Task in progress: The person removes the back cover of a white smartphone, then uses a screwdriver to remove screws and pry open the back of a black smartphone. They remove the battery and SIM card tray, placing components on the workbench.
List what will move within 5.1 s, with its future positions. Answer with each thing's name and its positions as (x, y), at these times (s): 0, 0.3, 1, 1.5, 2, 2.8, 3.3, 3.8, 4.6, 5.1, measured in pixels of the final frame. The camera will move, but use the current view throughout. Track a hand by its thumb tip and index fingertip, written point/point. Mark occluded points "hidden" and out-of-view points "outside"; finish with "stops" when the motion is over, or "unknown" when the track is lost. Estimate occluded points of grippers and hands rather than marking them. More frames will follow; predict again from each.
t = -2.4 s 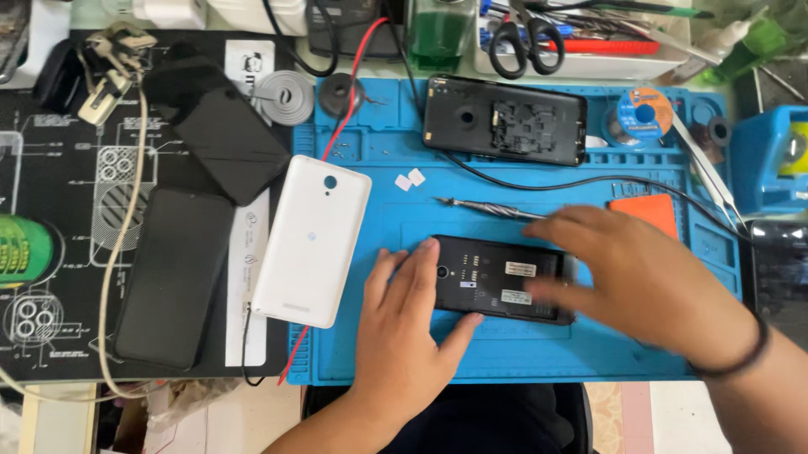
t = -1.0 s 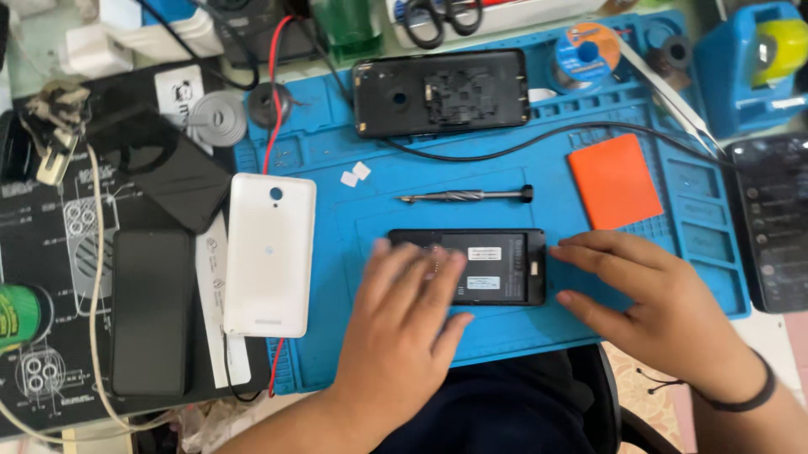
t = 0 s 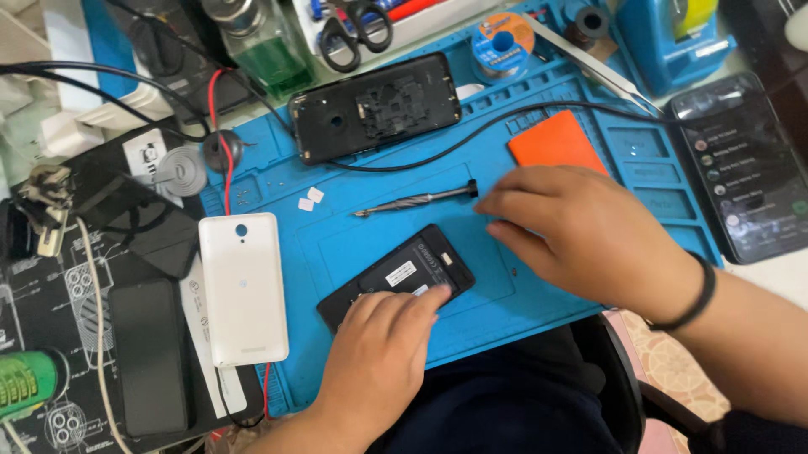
black smartphone with white labels: (398, 280) (400, 288) (400, 267) (395, 268) (394, 265) (391, 265) (390, 266) (387, 264) (391, 260) hidden
silver precision screwdriver: (417, 201) (413, 204) (527, 262) (500, 275) (477, 279) (481, 278) (489, 277) (499, 276) (542, 262) (547, 262)
left hand: (433, 324)/(442, 287) (428, 326)/(400, 256) (431, 309)/(440, 273) (427, 309)/(437, 278) (426, 308)/(435, 274) (424, 307)/(432, 274) (422, 309)/(432, 273) (421, 306)/(430, 273) (424, 298)/(432, 267) unknown
right hand: (497, 231)/(487, 207) (451, 213)/(451, 200) (550, 263)/(555, 256) (525, 297)/(524, 279) (540, 306)/(511, 287) (556, 315)/(513, 290) (550, 296)/(484, 272) (541, 296)/(503, 265) (566, 264)/(570, 247) (574, 265)/(582, 251)

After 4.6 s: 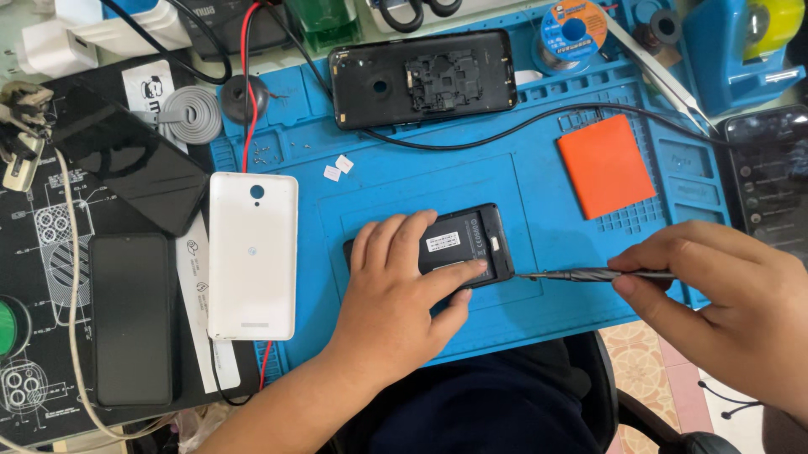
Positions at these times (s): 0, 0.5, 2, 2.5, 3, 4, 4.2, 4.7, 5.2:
black smartphone with white labels: (432, 252) hidden (431, 251) (441, 249) (443, 257) (436, 255) (440, 259) (454, 255) (454, 255)
silver precision screwdriver: (593, 275) (594, 275) (584, 259) (560, 219) (531, 210) stops
right hand: (621, 280)/(628, 264) (625, 282)/(635, 268) (617, 276)/(610, 250) (573, 243)/(584, 229) (515, 301)/(498, 287) (520, 298)/(512, 272) (529, 295)/(527, 269) (547, 271)/(558, 254) (550, 254)/(554, 231)

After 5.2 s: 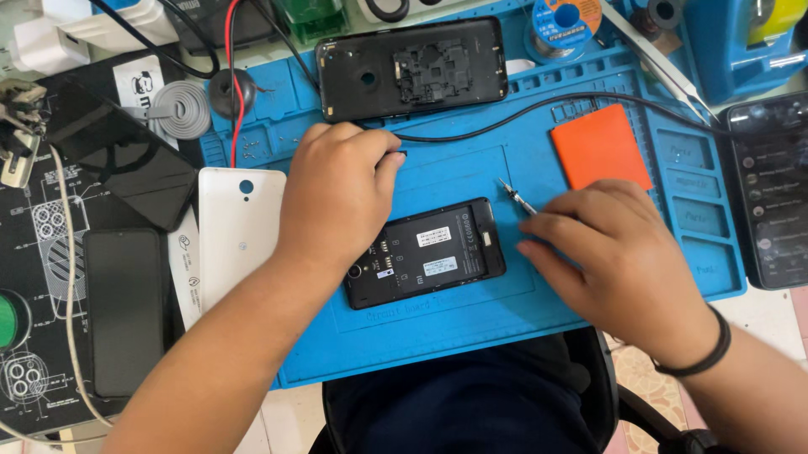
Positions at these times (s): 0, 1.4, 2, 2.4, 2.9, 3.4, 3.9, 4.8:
black smartphone with white labels: (422, 253) (404, 244) (427, 219) (429, 213) (424, 214) (411, 227) (403, 230) (412, 241)
long black button strip: hidden hidden hidden hidden (443, 188) (424, 168) (411, 176) (411, 176)
left hand: (399, 159)/(396, 148) (416, 223)/(406, 205) (441, 198)/(437, 189) (442, 195)/(435, 181) (431, 184)/(426, 176) (408, 169)/(401, 151) (428, 277)/(401, 171) (403, 296)/(412, 229)
right hand: (525, 250)/(527, 226) (467, 212)/(456, 186) (494, 194)/(485, 169) (470, 229)/(463, 168) (469, 232)/(463, 171) (471, 234)/(464, 173) (489, 263)/(458, 221) (496, 275)/(486, 269)

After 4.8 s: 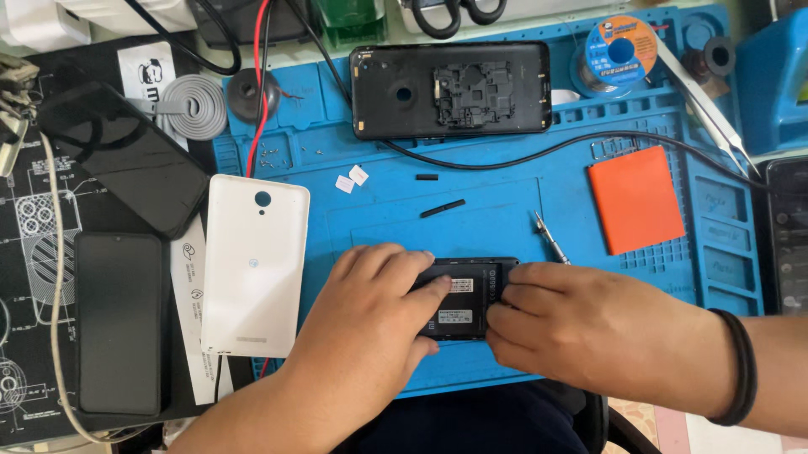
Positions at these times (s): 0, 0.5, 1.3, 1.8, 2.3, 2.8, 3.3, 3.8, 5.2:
black smartphone with white labels: (448, 300) (436, 304) (433, 309) (432, 309) (443, 311) (441, 314) (440, 314) (436, 310) (478, 325)
left hand: (431, 354)/(446, 284) (423, 356)/(438, 291) (418, 363)/(433, 300) (489, 376)/(481, 337) (505, 361)/(495, 351) (502, 362)/(496, 350) (504, 361)/(486, 353) (489, 364)/(485, 336) (476, 368)/(462, 298)
right hand: (533, 341)/(523, 335) (518, 347)/(507, 342) (516, 341)/(494, 337) (573, 335)/(589, 304) (573, 322)/(600, 302) (542, 364)/(548, 342) (541, 373)/(512, 344) (528, 370)/(507, 346) (540, 362)/(566, 332)

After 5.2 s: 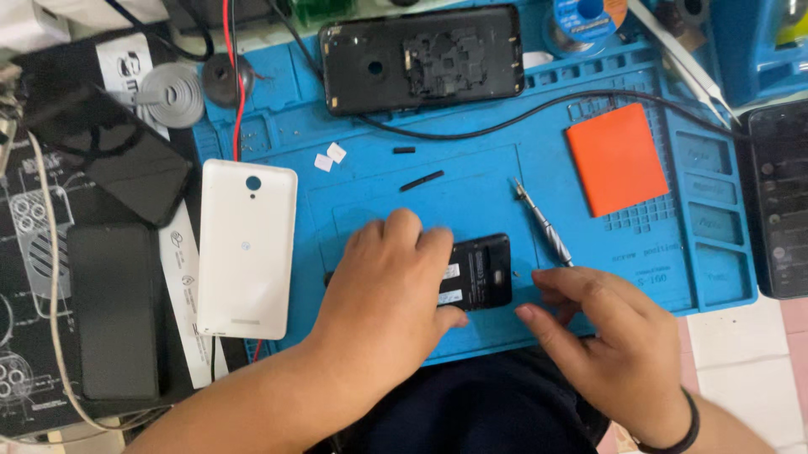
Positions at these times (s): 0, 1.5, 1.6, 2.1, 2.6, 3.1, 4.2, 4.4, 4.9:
black smartphone with white labels: (457, 275) (491, 312) (491, 312) (499, 305) (461, 278) (453, 318) (411, 288) (411, 283) (409, 275)
silver precision screwdriver: (547, 230) (547, 230) (547, 230) (547, 230) (547, 230) (547, 230) (577, 242) (525, 271) (510, 278)
left hand: (458, 317)/(440, 249) (470, 344)/(487, 318) (471, 342)/(488, 316) (468, 337)/(488, 308) (461, 297)/(451, 271) (450, 305)/(449, 280) (395, 270)/(389, 196) (408, 281)/(394, 193) (416, 290)/(399, 203)
right hand: (521, 307)/(543, 274) (519, 323)/(563, 327) (519, 322)/(563, 324) (521, 319)/(557, 316) (491, 289)/(562, 244) (491, 297)/(546, 244) (577, 267)/(589, 237) (560, 293)/(573, 254) (543, 292)/(552, 259)

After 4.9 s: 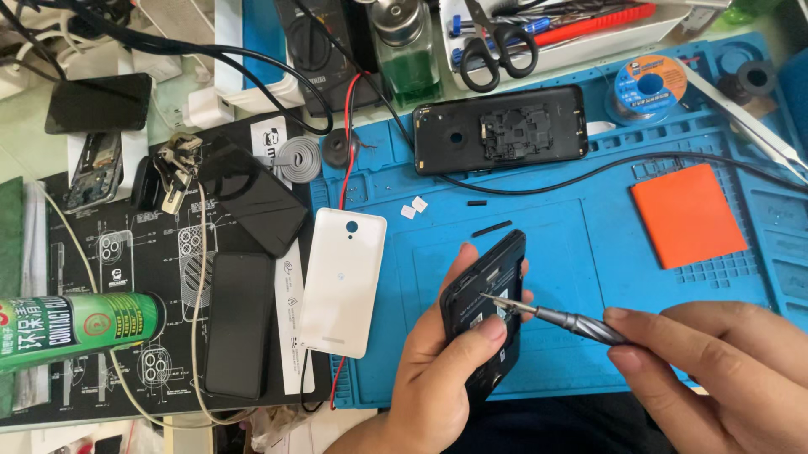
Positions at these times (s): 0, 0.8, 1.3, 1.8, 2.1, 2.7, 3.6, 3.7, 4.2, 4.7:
black smartphone with white labels: (484, 315) (473, 310) (469, 308) (469, 307) (470, 307) (471, 307) (504, 331) (516, 336) (518, 346) (506, 343)
silver precision screwdriver: (581, 325) (581, 332) (568, 313) (569, 314) (569, 314) (588, 301) (601, 260) (597, 258) (574, 246) (574, 246)
small black speaker cover: (487, 269) (487, 269) (487, 269) (487, 269) (487, 269) (487, 269) (487, 269) (531, 270) (537, 282) (639, 243)
left hand: (490, 329)/(476, 251) (484, 325)/(465, 251) (480, 317)/(462, 247) (481, 313)/(462, 246) (483, 312)/(463, 244) (475, 303)/(464, 236) (494, 318)/(520, 274) (504, 323)/(528, 283) (508, 324)/(531, 290) (504, 309)/(514, 292)
right hand: (615, 343)/(623, 311) (597, 358)/(608, 317) (601, 340)/(622, 307) (597, 352)/(607, 303) (595, 346)/(604, 302) (600, 333)/(618, 307) (592, 286)/(613, 247) (570, 293)/(583, 249) (561, 287)/(570, 252) (643, 290)/(647, 257)

